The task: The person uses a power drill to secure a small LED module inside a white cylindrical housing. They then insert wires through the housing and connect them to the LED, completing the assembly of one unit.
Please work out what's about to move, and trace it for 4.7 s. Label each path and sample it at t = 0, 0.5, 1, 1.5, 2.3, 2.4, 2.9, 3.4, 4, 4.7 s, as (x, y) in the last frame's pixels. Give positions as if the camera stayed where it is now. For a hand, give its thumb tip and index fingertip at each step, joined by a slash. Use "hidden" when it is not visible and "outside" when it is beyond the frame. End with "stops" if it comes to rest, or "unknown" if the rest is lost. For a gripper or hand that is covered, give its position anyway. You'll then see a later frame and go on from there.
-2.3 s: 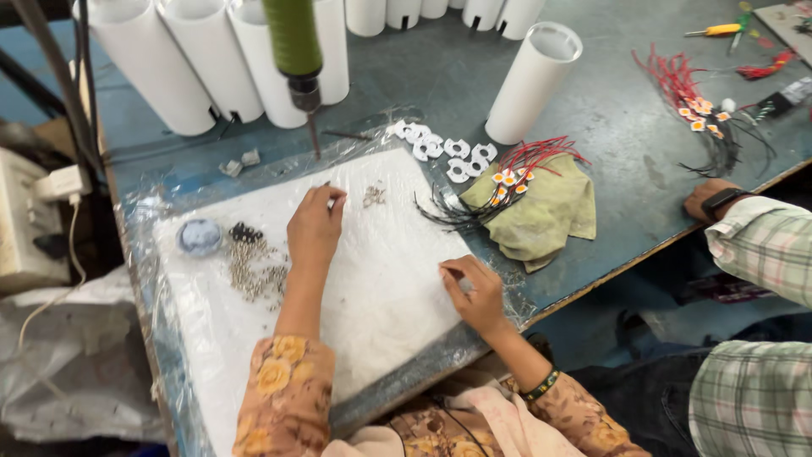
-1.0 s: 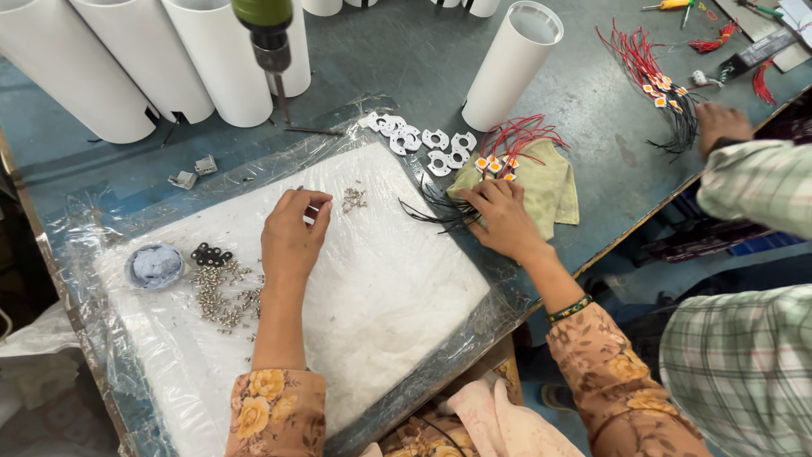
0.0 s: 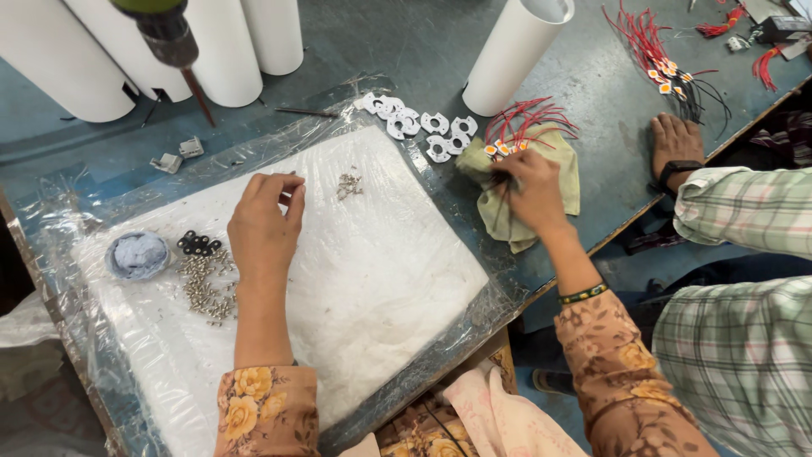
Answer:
bundle of LED modules with red and black wires: (510, 147) (537, 134) (508, 151) (503, 158) stops
left hand: (301, 190)/(299, 184) (299, 188)/(296, 185) (295, 191)/(292, 185) (316, 192)/(318, 188) (76, 198)/(91, 186) (97, 191)/(112, 181) (108, 183)/(122, 174) (125, 173)/(136, 164) (116, 176)/(130, 166) (114, 179)/(129, 168)
right hand: (500, 182)/(494, 166) (541, 150)/(538, 132) (497, 209)/(491, 167) (420, 240)/(410, 195) (305, 217)/(296, 210) (304, 218)/(297, 209) (300, 224)/(300, 216) (299, 223)/(302, 217) (346, 199)/(346, 193) (336, 196)/(333, 190)

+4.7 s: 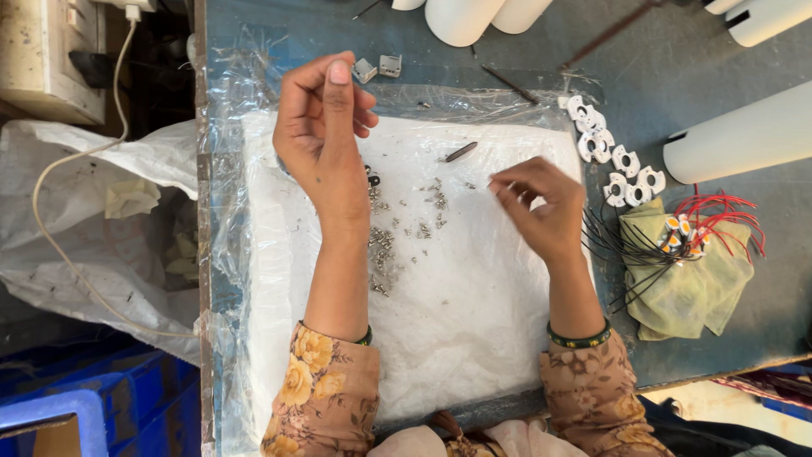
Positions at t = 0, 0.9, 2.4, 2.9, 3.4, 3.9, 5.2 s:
pile of small silver screws: (382, 250) (382, 250) (382, 250) (382, 250) (382, 250) (382, 250) (347, 207)
left hand: (338, 69)/(350, 63) (338, 71)/(352, 70) (310, 71)/(328, 81) (211, 85)/(241, 91) (224, 83)/(248, 88) (230, 79)/(258, 85) (176, 108)/(206, 105)
right hand: (491, 186)/(491, 178) (442, 241)/(438, 230) (465, 229)/(447, 232) (425, 247)/(415, 212) (427, 178)/(403, 167) (392, 184)/(391, 173) (375, 254)/(364, 243)

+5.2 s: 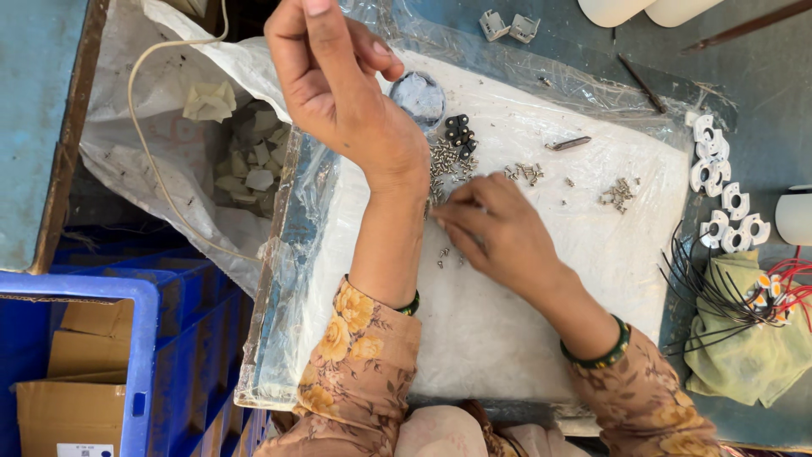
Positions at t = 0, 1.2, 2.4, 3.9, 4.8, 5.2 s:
left hand: (316, 13)/(342, 19) (297, 17)/(316, 24) (259, 24)/(273, 0) (276, 10)/(304, 2) (272, 9)/(309, 13) (275, 7)/(311, 20)
right hand: (444, 226)/(437, 212) (473, 186)/(469, 166) (585, 186)/(590, 170) (499, 162)/(492, 146) (502, 195)/(484, 195) (478, 249)/(473, 241)

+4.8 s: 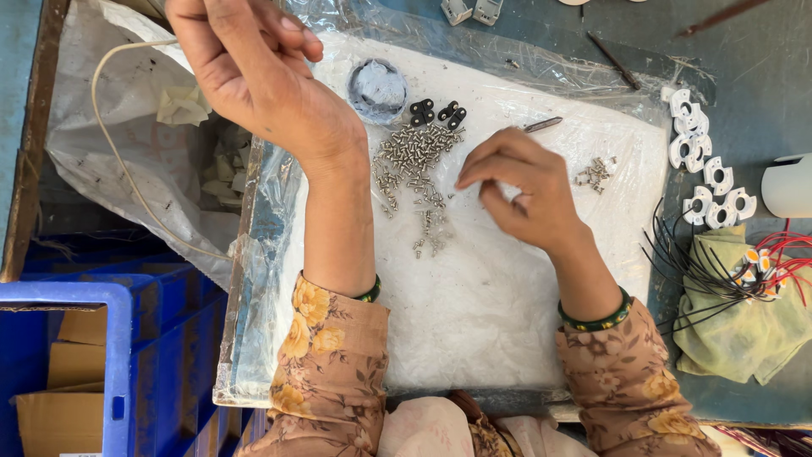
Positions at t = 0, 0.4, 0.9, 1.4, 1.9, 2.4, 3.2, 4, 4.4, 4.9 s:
left hand: outside/(254, 3) outside/(256, 9) outside/(264, 16) outside/(270, 1) outside/(273, 8) (230, 1)/(261, 2) (209, 1)/outside (211, 4)/outside (205, 1)/outside outside
right hand: (477, 182)/(457, 182) (456, 238)/(451, 230) (437, 200)/(408, 177) (406, 211)/(406, 157) (402, 209)/(413, 139) (480, 155)/(461, 130) (463, 200)/(444, 209) (461, 241)/(456, 233) (446, 200)/(446, 190) (530, 146)/(523, 145)

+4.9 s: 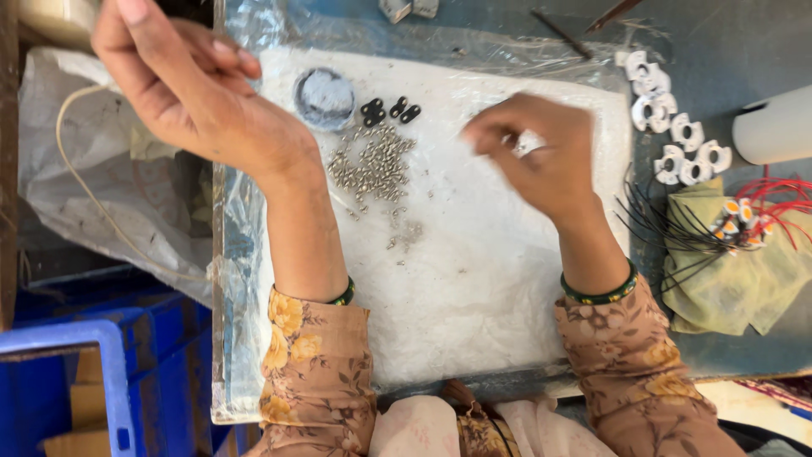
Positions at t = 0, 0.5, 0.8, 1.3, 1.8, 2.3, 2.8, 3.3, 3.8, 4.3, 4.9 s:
white cylindrical housing: (775, 128) (775, 128) (775, 128) (775, 128) (775, 128) (775, 128) (775, 128) (775, 128) (775, 128) outside (601, 292)
piece of cream masking tape: hidden hidden hidden hidden hidden hidden hidden hidden hidden (779, 172) (578, 264)
left hand: (135, 30)/(172, 17) (427, 70)/(435, 63) (507, 142)/(517, 123) (460, 124)/(465, 116) (458, 108)/(462, 104) (473, 118)/(483, 106) (520, 138)/(522, 129) (533, 164)/(544, 150) (485, 130)/(486, 122) (514, 118)/(513, 111) (578, 187)/(598, 172)
right hand: (488, 130)/(480, 130) (655, 220)/(661, 219) (559, 284)/(560, 282) (521, 277)/(529, 281) (517, 269)/(522, 272) (524, 265)/(529, 268) (532, 266)/(537, 270) (537, 269)/(543, 273) outside (721, 198)/(763, 205) (543, 313)/(633, 258)

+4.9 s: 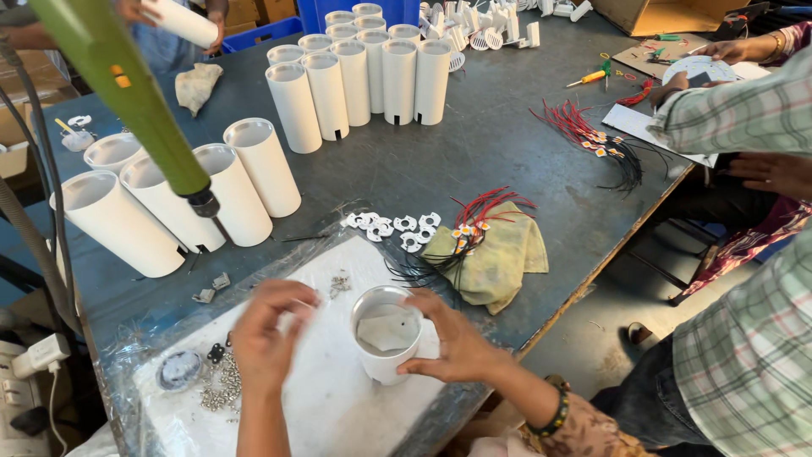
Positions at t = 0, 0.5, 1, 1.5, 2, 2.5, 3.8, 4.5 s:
white cylindrical housing: (387, 335) (377, 337) (370, 343) (357, 346) (390, 318) (412, 290) (378, 323) (351, 356)
piece of cream masking tape: (387, 330) hidden hidden hidden (286, 285) outside hidden hidden
left hand: (315, 303)/(311, 292) (367, 331)/(370, 329) (360, 330)/(367, 321) (349, 328)/(349, 316) (283, 315)/(272, 317) outside (242, 444)/(223, 427) (385, 393)/(332, 349)
right hand: (401, 375)/(408, 303) (378, 385)/(382, 314) (374, 389)/(378, 313) (368, 396)/(367, 319) (388, 375)/(395, 326) (407, 353)/(416, 321) (389, 381)/(381, 327) (375, 406)/(360, 333)

